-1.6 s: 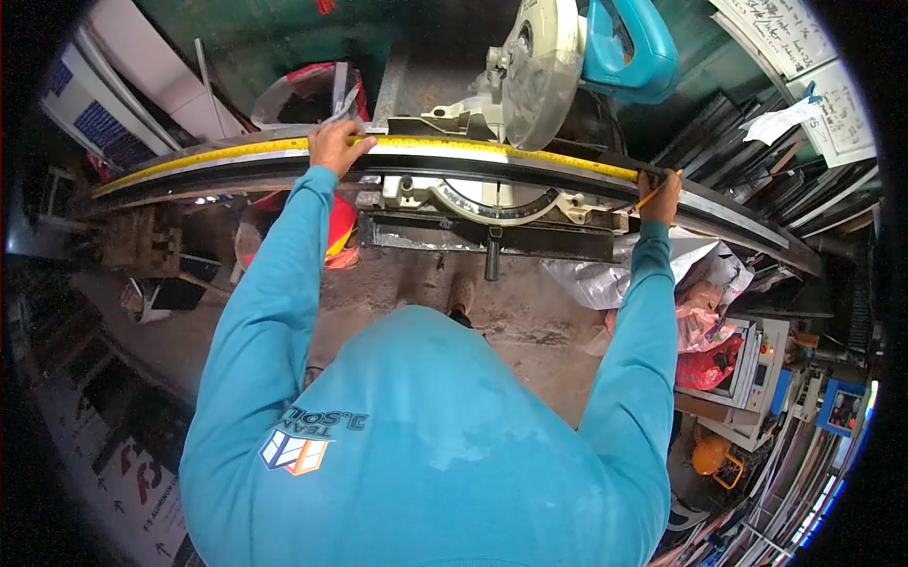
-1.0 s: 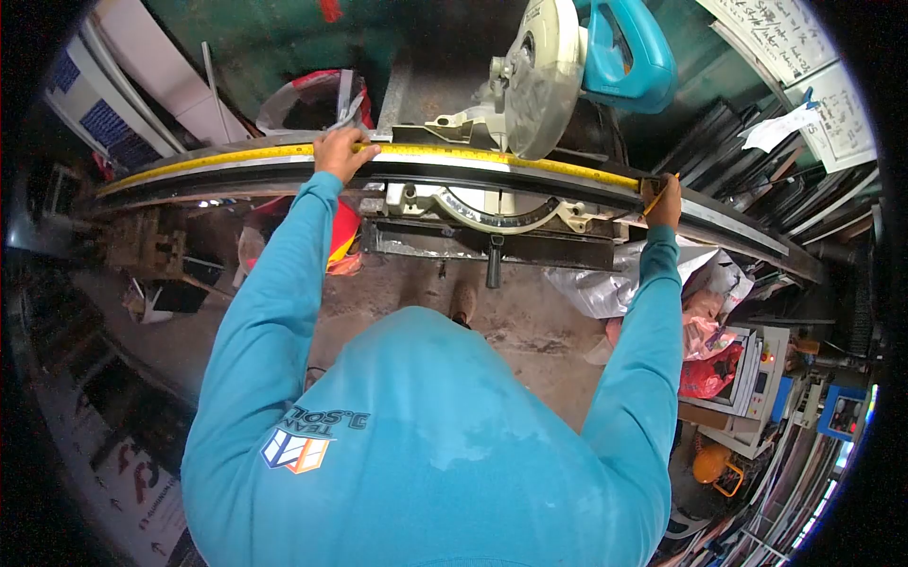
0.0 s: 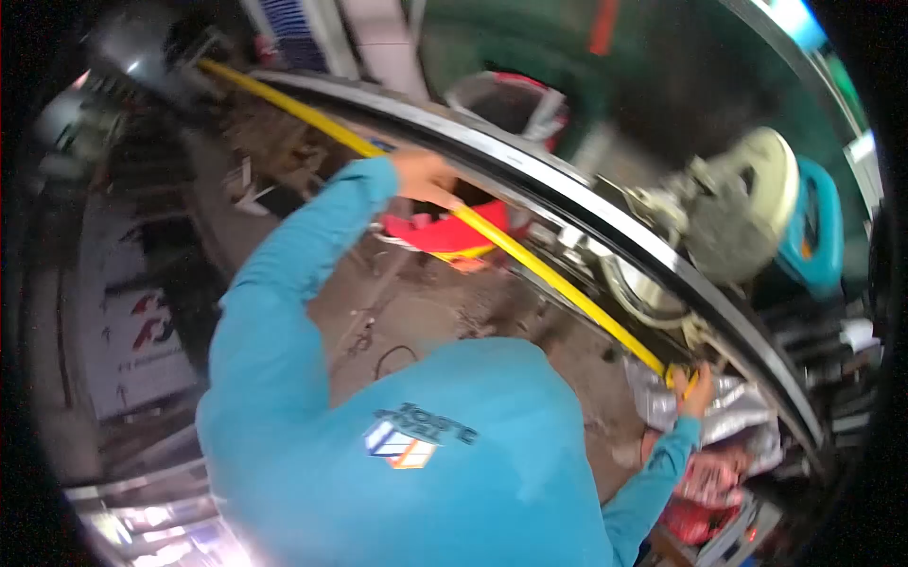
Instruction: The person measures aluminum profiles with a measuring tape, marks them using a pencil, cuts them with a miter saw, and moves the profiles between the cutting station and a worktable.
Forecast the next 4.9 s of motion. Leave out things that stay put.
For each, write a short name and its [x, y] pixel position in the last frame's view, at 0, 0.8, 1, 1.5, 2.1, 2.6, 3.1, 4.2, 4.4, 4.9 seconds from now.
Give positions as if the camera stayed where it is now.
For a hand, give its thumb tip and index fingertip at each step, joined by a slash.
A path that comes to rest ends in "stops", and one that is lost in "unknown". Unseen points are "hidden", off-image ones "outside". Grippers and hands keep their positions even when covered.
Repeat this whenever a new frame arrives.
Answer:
yellow tape measure: [677, 377] [630, 368] [656, 357] [653, 347] stops
yellow pencil: [691, 384] [634, 380] [651, 367] [730, 358] [749, 345] [756, 346] [838, 354] [792, 304] stops
black aluminum profile with white film: [454, 137] [454, 137] [454, 137] [526, 186] [537, 188] [536, 182] [528, 177] [543, 188] stops
miter saw with teal handle: [759, 210] [759, 210] [759, 210] [759, 210] [759, 210] [759, 210] [759, 210] [738, 252] stops
left hand: [453, 208]/[436, 196] [575, 332]/[587, 315] [602, 252]/[615, 213] [598, 222]/[593, 185] [606, 222]/[601, 174] [598, 219]/[587, 187] stops
right hand: [678, 372]/[691, 364] [629, 366]/[649, 365] [650, 354]/[677, 349] [739, 333]/[746, 349] [755, 324]/[756, 344] [760, 328]/[761, 347] [838, 294]/[829, 283] [784, 259]/[778, 272] stops

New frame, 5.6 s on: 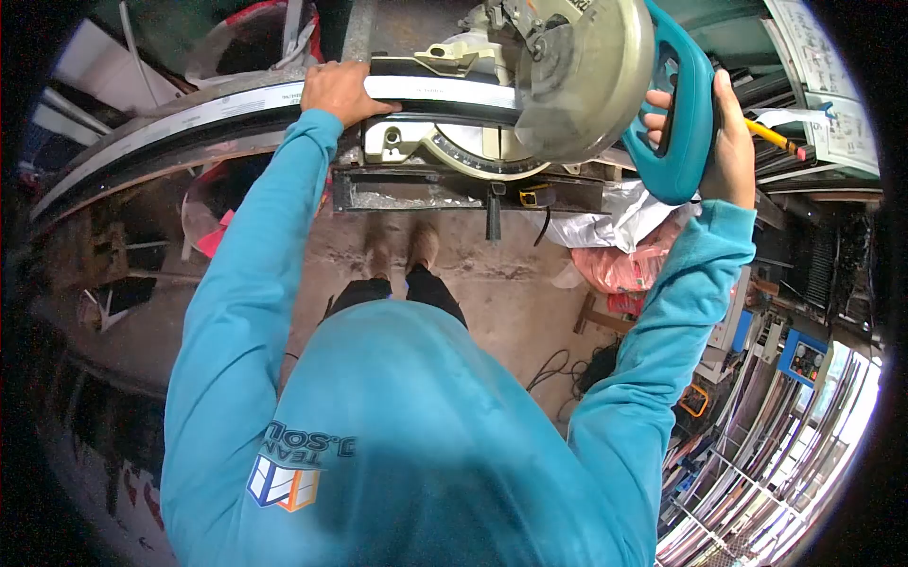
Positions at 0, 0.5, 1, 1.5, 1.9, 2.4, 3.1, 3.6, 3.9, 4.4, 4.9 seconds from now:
yellow pencil: [772, 137] [742, 148] [741, 155] [729, 174] [677, 208] [652, 228] [614, 236] [583, 280] [569, 298] [551, 320] [390, 205]
black aluminum profile with white film: [326, 96] [326, 96] [326, 96] [326, 96] [324, 95] [326, 95] [329, 95] [327, 94] [324, 93] [281, 149] [212, 162]
miter saw with teal handle: [613, 78] [610, 80] [608, 84] [604, 87] [587, 98] [575, 110] [560, 110] [617, 75] [616, 41] [613, 22] [613, 22]
left hand: [394, 108]/[362, 80] [393, 109]/[362, 79] [394, 109]/[363, 80] [394, 108]/[362, 77] [395, 111]/[363, 79] [396, 111]/[363, 78] [393, 112]/[365, 75] [400, 113]/[364, 78] [378, 112]/[353, 74] [337, 159]/[312, 131] [285, 150]/[266, 130]
right hand: [725, 74]/[664, 81] [717, 91]/[664, 113] [716, 97]/[664, 113] [708, 111]/[658, 123] [679, 148]/[631, 151] [660, 165]/[618, 161] [631, 180]/[596, 175] [754, 71]/[716, 93] [757, 98]/[725, 84] [545, 296]/[539, 296] [380, 180]/[393, 141]

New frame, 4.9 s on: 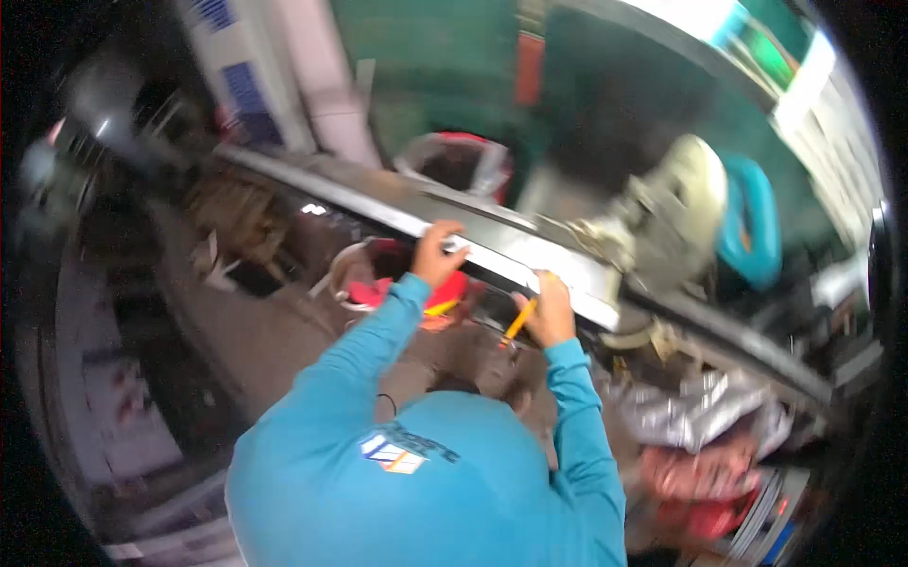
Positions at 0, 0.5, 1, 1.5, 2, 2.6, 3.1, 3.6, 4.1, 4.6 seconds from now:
yellow pencil: [521, 320] [491, 366] [569, 478] outside outside hidden hidden hidden hidden hidden
black aluminum profile with white film: [418, 231] [371, 271] [533, 461] [551, 527] outside hidden hidden hidden hidden hidden
left hand: [466, 254]/[459, 234] [338, 243]/[329, 234] [352, 307]/[381, 281] [499, 455]/[520, 442] outside unknown
right hand: [521, 301]/[539, 278] [502, 356]/[504, 340] [577, 478]/[586, 469] outside outside unknown

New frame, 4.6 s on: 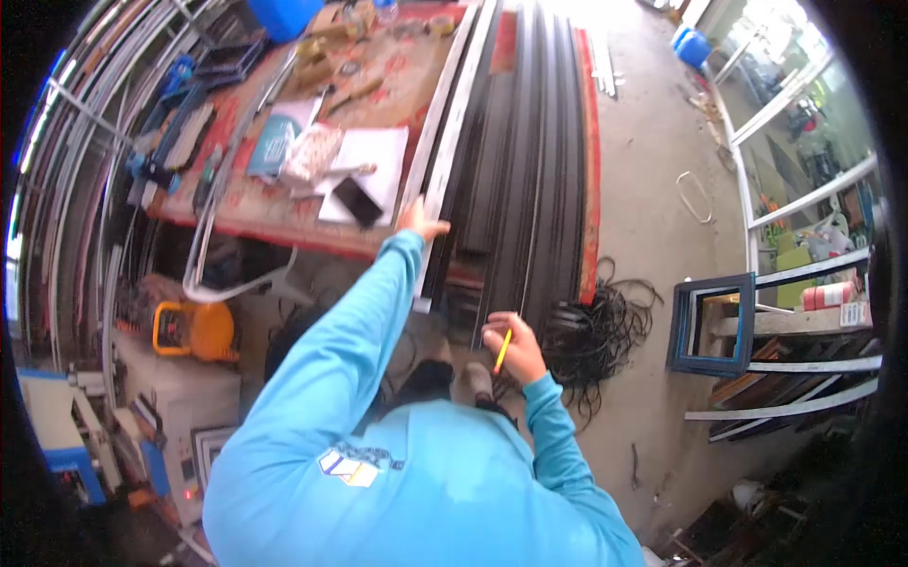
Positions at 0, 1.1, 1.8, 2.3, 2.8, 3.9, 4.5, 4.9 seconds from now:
yellow pencil: [502, 350] [423, 263] [420, 270] [431, 262] [520, 495] outside outside outside
black aluminum profile with white film: [451, 149] [442, 188] [440, 200] [440, 206] [480, 278] hidden hidden hidden
left hand: [448, 228]/[417, 198] [435, 537]/[438, 538] outside/[439, 565] [505, 553]/[504, 549] [501, 552]/[503, 544] [628, 543]/[629, 533] outside outside
right hand: [486, 336]/[490, 320] [402, 269]/[436, 260] [402, 276]/[430, 269] [412, 267]/[438, 261] [520, 506]/[520, 485] outside outside outside

